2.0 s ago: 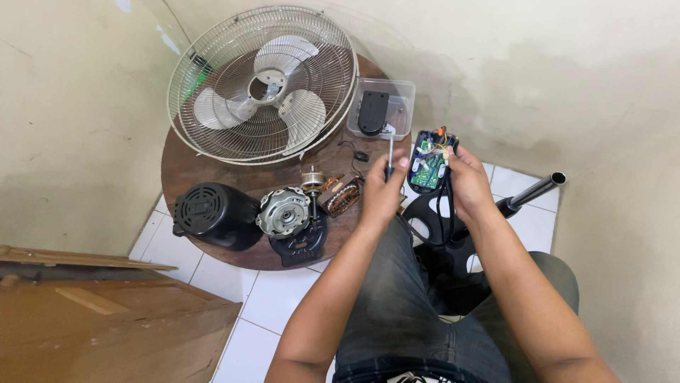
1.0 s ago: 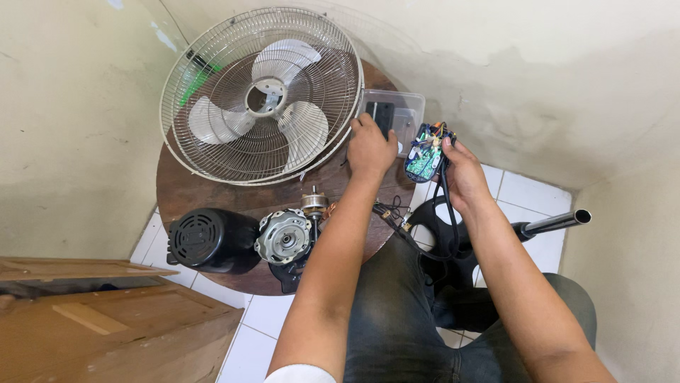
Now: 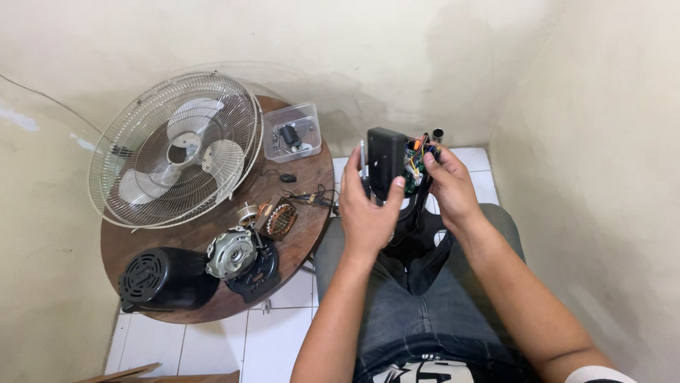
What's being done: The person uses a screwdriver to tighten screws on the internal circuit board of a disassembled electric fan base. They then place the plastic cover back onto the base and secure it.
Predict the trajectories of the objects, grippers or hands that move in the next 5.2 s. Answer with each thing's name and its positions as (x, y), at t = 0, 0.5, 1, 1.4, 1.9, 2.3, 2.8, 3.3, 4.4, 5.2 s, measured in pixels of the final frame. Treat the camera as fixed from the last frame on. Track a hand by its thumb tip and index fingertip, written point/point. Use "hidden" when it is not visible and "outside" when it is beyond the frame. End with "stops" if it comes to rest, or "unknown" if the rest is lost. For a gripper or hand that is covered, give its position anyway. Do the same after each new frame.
black plastic cover: (386, 162) (380, 179) (382, 182) (374, 184) (386, 190) (390, 195) (396, 203) (403, 213) (397, 212) (391, 208)
black control box with circuit board and cable: (418, 165) (409, 169) (410, 172) (406, 176) (413, 179) (409, 172) (403, 174) (411, 182) (413, 181) (407, 178)
black-handled screwdriver: (364, 170) (358, 182) (361, 187) (354, 195) (363, 191) (364, 199) (370, 205) (374, 210) (370, 211) (365, 211)
left hand: (399, 178)/(356, 148) (401, 199)/(368, 168) (405, 201)/(378, 177) (398, 199)/(380, 178) (394, 197)/(387, 190) (396, 201)/(388, 183) (403, 213)/(399, 194) (405, 226)/(403, 209) (404, 227)/(403, 205) (398, 222)/(395, 205)
right hand: (426, 154)/(414, 143) (425, 150)/(410, 144) (421, 153)/(407, 153) (420, 156)/(405, 154) (422, 157)/(408, 155) (421, 160)/(409, 157) (416, 171)/(413, 159) (445, 148)/(436, 167) (437, 153)/(420, 159) (435, 154)/(416, 154)

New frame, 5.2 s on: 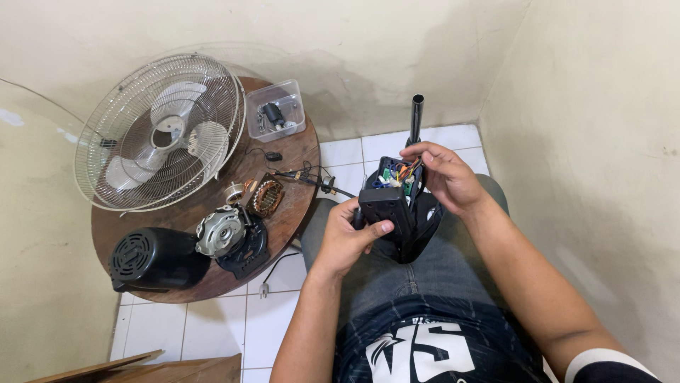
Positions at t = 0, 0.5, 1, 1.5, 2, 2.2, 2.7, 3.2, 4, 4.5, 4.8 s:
black plastic cover: (384, 212) (380, 206) (384, 204) (379, 205) (381, 195) (381, 193) (392, 190) (392, 192) stops
black control box with circuit board and cable: (398, 179) (390, 171) (389, 170) (396, 174) (387, 168) stops
black-handled screwdriver: (358, 215) (354, 210) (360, 206) (353, 208) (355, 200) (355, 199) (347, 185) (349, 181) (356, 183) stops
left hand: (392, 225)/(388, 207) (389, 217)/(384, 201) (393, 215)/(387, 198) (386, 215)/(380, 194) (388, 206)/(376, 197) (392, 208)/(373, 196) (381, 186)/(370, 173) (378, 183)/(368, 168) (379, 183)/(375, 165) stops
right hand: (427, 154)/(407, 154) (433, 150)/(430, 147) (411, 165)/(395, 169) (412, 171)/(398, 167) (404, 181)/(389, 172) (393, 190)/(387, 175) (402, 180)/(390, 171) (404, 174)/(390, 166) (404, 178)/(392, 164) (396, 186)/(420, 163) (392, 192)/(414, 148)

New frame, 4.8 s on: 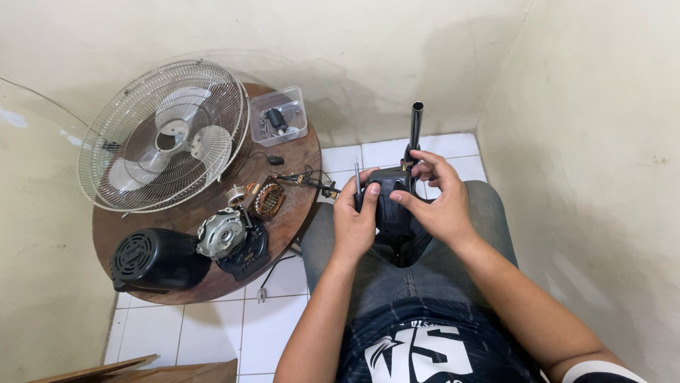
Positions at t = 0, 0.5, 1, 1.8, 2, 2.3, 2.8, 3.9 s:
black plastic cover: (391, 200) (390, 200) (390, 206) (389, 207) (390, 207) (387, 206) (385, 206) (380, 183)
black control box with circuit board and cable: (391, 170) (388, 170) (384, 176) (388, 175) (388, 175) (386, 176) (385, 176) (365, 177)
left hand: (377, 186)/(378, 173) (376, 186)/(376, 174) (384, 204)/(369, 170) (385, 197)/(378, 176) (385, 199)/(380, 175) (383, 199)/(379, 175) (378, 195)/(379, 173) (345, 169)/(359, 173)
right hand: (393, 196)/(415, 153) (390, 194)/(400, 156) (394, 210)/(395, 159) (396, 210)/(400, 168) (398, 210)/(398, 167) (396, 211)/(390, 166) (395, 219)/(388, 166) (393, 203)/(397, 165)

